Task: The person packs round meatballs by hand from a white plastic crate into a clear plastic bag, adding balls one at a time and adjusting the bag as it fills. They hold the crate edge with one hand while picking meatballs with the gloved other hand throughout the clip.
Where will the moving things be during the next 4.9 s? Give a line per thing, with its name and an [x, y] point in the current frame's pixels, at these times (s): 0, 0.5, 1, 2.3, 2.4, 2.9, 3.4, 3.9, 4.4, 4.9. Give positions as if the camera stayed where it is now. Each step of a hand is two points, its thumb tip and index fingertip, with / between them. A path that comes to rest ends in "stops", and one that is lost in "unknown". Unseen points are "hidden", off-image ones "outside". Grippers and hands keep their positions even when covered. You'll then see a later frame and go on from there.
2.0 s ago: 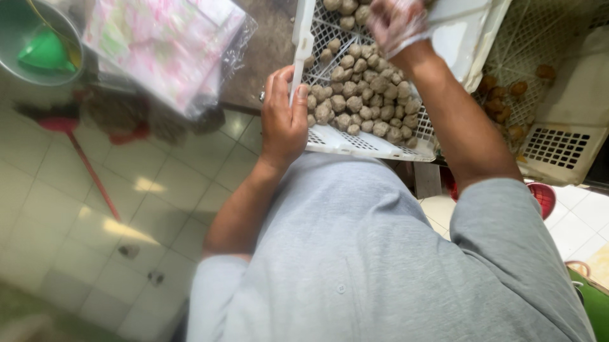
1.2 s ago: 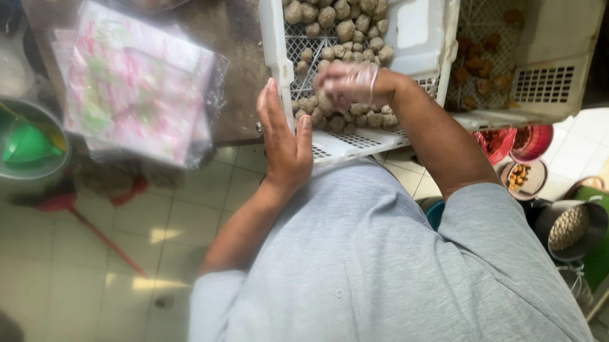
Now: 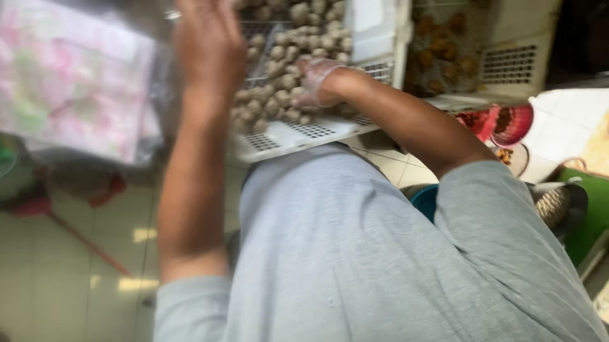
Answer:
left hand: [226, 4]/outside [216, 16]/[211, 26] unknown
right hand: [291, 105]/[298, 58] [267, 76]/[254, 51] [294, 83]/[287, 74] outside [265, 4]/[265, 7] [277, 79]/[266, 67] [290, 91]/[283, 81] [283, 84]/[267, 77] [276, 31]/[260, 28] [307, 52]/[286, 55]

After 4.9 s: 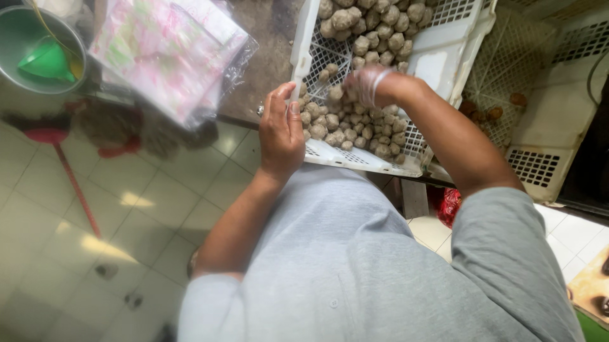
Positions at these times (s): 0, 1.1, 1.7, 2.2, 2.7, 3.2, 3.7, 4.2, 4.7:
right hand: [365, 96]/[346, 92] [352, 76]/[348, 49] [380, 137]/[372, 128] [328, 115]/[322, 100] [337, 63]/[331, 47] [399, 99]/[397, 94] [369, 128]/[379, 119] [376, 120]/[369, 111] [337, 135]/[326, 121]

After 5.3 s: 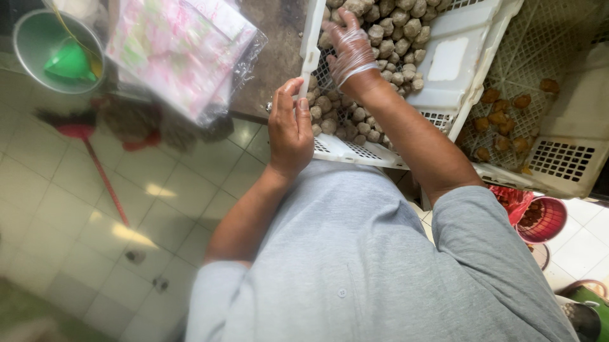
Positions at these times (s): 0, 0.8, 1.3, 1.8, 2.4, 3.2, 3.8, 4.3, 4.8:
right hand: [331, 55]/[323, 27] [363, 94]/[364, 91] [342, 86]/[350, 80] [352, 99]/[355, 95] [350, 136]/[347, 120] [323, 90]/[324, 80] [342, 18]/[334, 10] [312, 109]/[309, 105] [306, 121]/[300, 114]

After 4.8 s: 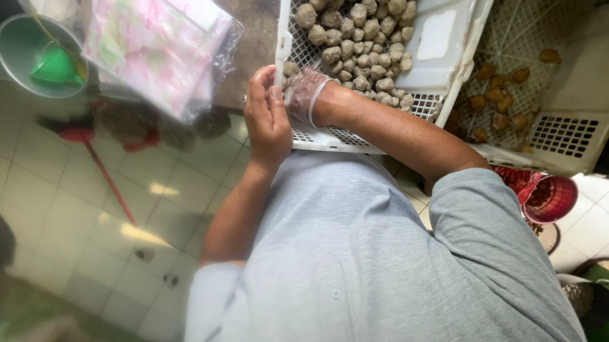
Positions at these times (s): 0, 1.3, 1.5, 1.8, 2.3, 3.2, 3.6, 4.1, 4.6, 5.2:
right hand: [293, 110]/[286, 104] outside [369, 0]/outside [404, 63]/[400, 56] [380, 82]/[371, 75] [315, 115]/[304, 113] [314, 110]/[305, 99] [322, 7]/outside [379, 112]/[380, 96] [320, 127]/[308, 93]

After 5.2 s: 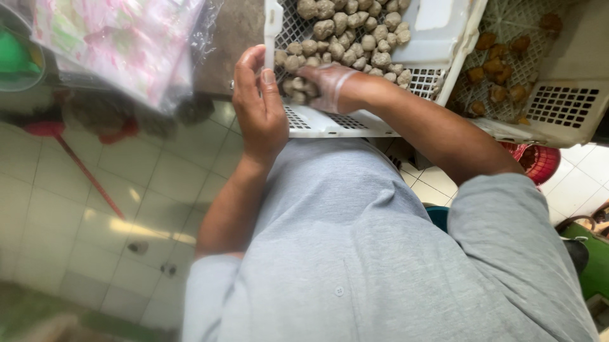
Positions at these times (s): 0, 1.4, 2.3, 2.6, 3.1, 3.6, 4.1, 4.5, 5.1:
handful of grey meatballs: hidden hidden hidden [303, 58] outside hidden hidden hidden hidden
right hand: [314, 108]/[299, 70] [323, 96]/[307, 82] [278, 101]/[267, 93] [303, 70]/[292, 51] outside [381, 72]/[383, 49] [382, 65]/[378, 61] [391, 101]/[375, 91] outside

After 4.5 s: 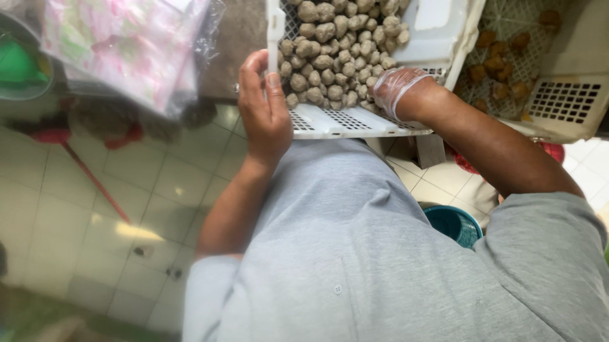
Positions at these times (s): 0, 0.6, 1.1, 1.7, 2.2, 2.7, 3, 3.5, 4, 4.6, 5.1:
right hand: [393, 100]/[377, 91] [286, 0]/outside [362, 9]/outside [359, 101]/[356, 80] [340, 89]/[320, 76] [401, 107]/[382, 98] [397, 114]/[383, 106] [378, 92]/[365, 79] [365, 97]/[351, 80] outside [400, 45]/[397, 37]

